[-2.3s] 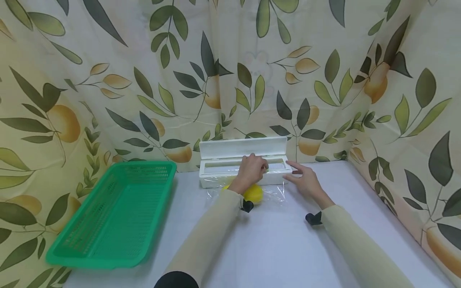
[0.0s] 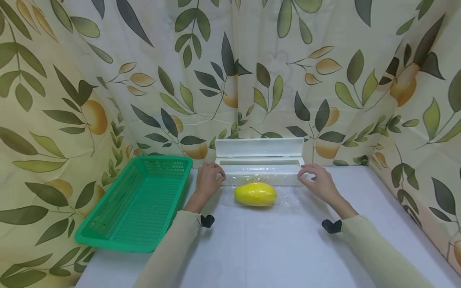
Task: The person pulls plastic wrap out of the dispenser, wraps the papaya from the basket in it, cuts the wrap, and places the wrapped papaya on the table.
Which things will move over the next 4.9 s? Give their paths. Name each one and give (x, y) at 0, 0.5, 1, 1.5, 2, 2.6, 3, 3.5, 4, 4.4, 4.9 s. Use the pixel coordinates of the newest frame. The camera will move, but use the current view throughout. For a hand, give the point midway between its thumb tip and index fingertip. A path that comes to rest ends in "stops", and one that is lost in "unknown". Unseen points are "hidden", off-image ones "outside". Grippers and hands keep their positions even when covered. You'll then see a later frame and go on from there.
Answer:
yellow papaya: (256, 194) (256, 194) (256, 206) (256, 206) (256, 208) (256, 211) (255, 209) stops
clear plastic wrap sheet: (259, 192) (260, 196) (261, 203) (260, 205) (262, 207) (262, 212) stops
left hand: (233, 177) (234, 184) (233, 190) (231, 195) (229, 202) (232, 219) (231, 211) (231, 212) (235, 213) (230, 206) (251, 203)
right hand: (306, 177) (309, 180) (309, 185) (308, 193) (312, 206) (309, 215) (303, 215) (301, 217) (303, 217) (306, 212) (283, 191)

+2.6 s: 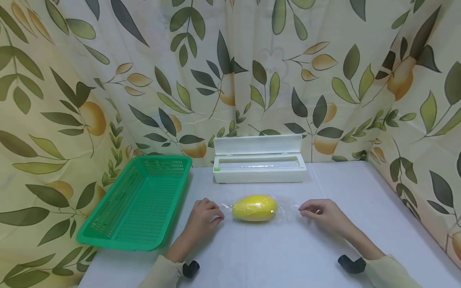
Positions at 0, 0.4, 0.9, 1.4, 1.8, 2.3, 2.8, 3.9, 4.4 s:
left hand: (231, 217) (230, 209) (231, 210) (234, 211) (229, 204) (250, 200) (261, 203) (260, 207) (261, 207)
right hand: (307, 211) (302, 212) (300, 213) (302, 213) (304, 208) (282, 188) (264, 191) (274, 205) (275, 205)

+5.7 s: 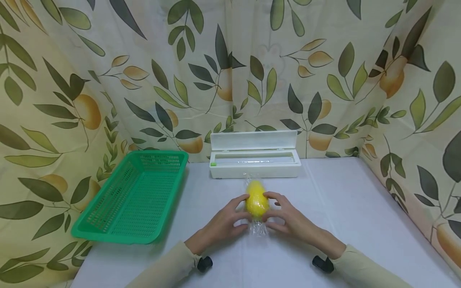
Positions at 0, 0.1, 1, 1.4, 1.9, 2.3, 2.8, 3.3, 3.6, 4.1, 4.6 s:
left hand: (257, 224) (258, 221) (259, 210) (259, 204) (257, 200) (261, 202) (263, 201) (265, 196) (265, 197) (263, 203) (262, 198)
right hand: (273, 224) (274, 221) (272, 213) (272, 204) (270, 201) (271, 202) (269, 201) (269, 198) (270, 198) stops

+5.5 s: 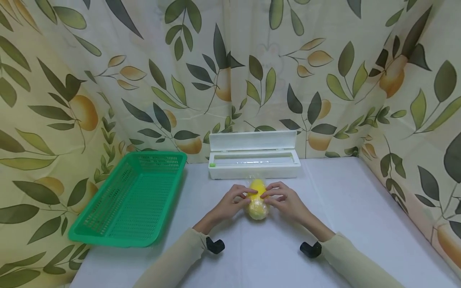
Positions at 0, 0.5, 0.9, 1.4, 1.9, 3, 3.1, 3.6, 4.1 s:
left hand: (262, 196) (258, 196) (261, 193) (266, 193) (265, 197) (260, 206) (258, 209) (255, 223) (260, 217)
right hand: (270, 199) (265, 200) (270, 196) (276, 188) (274, 186) (272, 219) (272, 221) (271, 227) (271, 217)

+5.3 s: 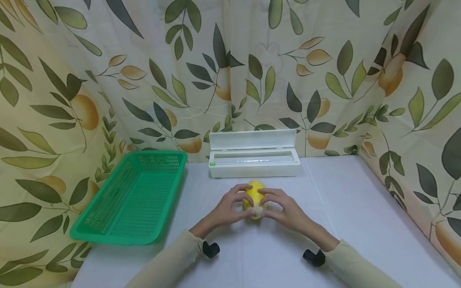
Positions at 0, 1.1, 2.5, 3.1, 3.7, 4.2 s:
left hand: (261, 209) (262, 201) (263, 196) stops
right hand: (269, 210) (268, 204) (269, 195) (268, 197) stops

